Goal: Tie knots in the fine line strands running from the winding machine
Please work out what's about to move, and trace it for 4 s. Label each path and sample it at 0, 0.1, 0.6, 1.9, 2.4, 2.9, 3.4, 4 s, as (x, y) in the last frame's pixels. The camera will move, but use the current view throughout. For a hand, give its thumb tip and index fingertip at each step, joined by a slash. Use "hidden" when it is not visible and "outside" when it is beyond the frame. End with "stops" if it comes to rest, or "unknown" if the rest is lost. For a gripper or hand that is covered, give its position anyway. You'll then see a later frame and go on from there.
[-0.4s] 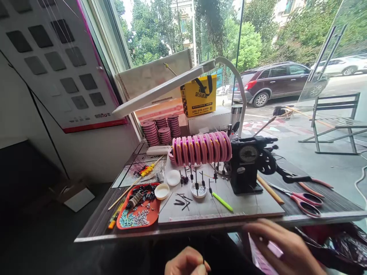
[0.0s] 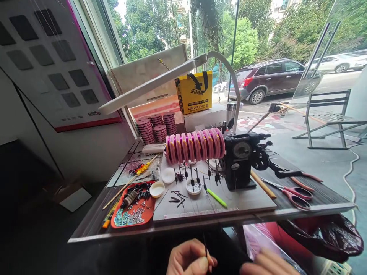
fine line strand with black beads: hidden hidden (200, 216) (204, 216) (197, 195) (198, 191) (211, 211) (208, 211)

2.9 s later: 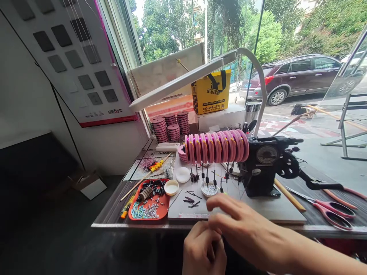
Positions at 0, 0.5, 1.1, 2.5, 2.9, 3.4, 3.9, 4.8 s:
fine line strand with black beads: (215, 191) (229, 213) (228, 212) (220, 193) (219, 190) (219, 188) (223, 210) (221, 197)
left hand: (216, 237)/(225, 249) (230, 251)/(231, 250) (230, 249)/(231, 255) (228, 229)/(227, 234) (221, 226)/(223, 239) (215, 230)/(225, 230) (225, 245)/(225, 249) (218, 238)/(230, 243)
right hand: (220, 227)/(212, 233) (241, 256)/(236, 266) (233, 261)/outside (219, 229)/(220, 232) (218, 217)/(220, 220) (217, 208)/(219, 212) (235, 252)/(234, 270) (216, 212)/(222, 218)

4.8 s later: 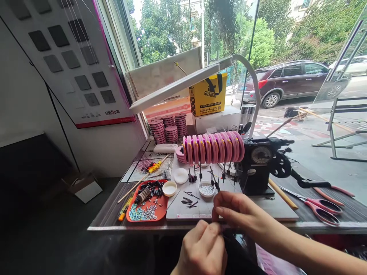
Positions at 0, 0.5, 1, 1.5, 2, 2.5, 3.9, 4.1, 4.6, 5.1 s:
fine line strand with black beads: (218, 196) (220, 208) (219, 198) (220, 209) (217, 196) (220, 210) (218, 200) (219, 212) (217, 195) (220, 211)
left hand: (216, 236)/(228, 241) (222, 242)/(224, 244) (215, 236)/(223, 242) (219, 247)/(218, 245) (213, 232)/(221, 237) (219, 246)/(219, 246) (213, 238)/(217, 243) (215, 242)/(216, 240) (208, 237)/(218, 232) (215, 244)/(216, 242)
right hand: (215, 210)/(220, 216) (229, 256)/(227, 267) (217, 227)/(218, 233) (230, 264)/(225, 266) (207, 217)/(214, 227) (230, 258)/(224, 264) (211, 234)/(215, 243) (223, 253)/(221, 263) (202, 214)/(209, 222) (224, 257)/(221, 266)

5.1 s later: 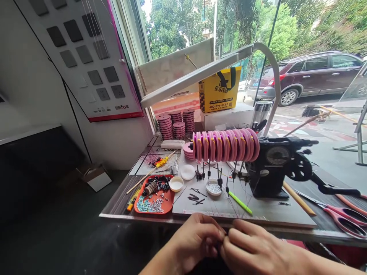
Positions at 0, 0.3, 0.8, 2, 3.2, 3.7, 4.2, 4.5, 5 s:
fine line strand with black beads: (228, 209) (229, 208) (226, 197) (228, 206) (234, 211) (226, 194) (228, 193) (234, 213) (256, 213)
left hand: (222, 240)/(223, 239) (222, 240)/(223, 240) (219, 228)/(222, 238) (227, 243)/(227, 248) (234, 260)/(226, 251) (217, 232)/(221, 245) (217, 237)/(228, 248) (239, 255)/(235, 255) (248, 260)/(244, 263)
right hand: (231, 255)/(227, 263) (228, 257)/(223, 262) (212, 224)/(219, 237) (226, 248)/(229, 264) unknown

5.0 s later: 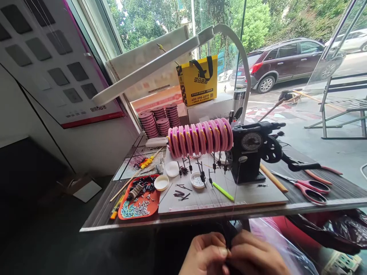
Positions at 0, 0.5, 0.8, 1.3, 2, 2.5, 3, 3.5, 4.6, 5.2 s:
left hand: (228, 251)/(225, 255) (230, 253)/(231, 260) (229, 253)/(228, 259) (229, 249)/(223, 261) (227, 248)/(223, 257) (232, 265)/(228, 260) (232, 260)/(230, 257) (231, 262)/(229, 256) (222, 272)/(227, 259) (233, 261)/(226, 263)

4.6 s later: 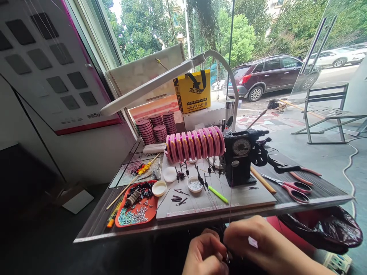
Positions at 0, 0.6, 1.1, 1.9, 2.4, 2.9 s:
fine line strand with black beads: (231, 203) (230, 204) (229, 205) (231, 203) (226, 202) (209, 196)
left hand: (220, 274)/(224, 260) (230, 259)/(223, 263) (228, 257)/(223, 254) (233, 257)/(226, 254) (226, 240)/(224, 252) (199, 256)/(187, 262)

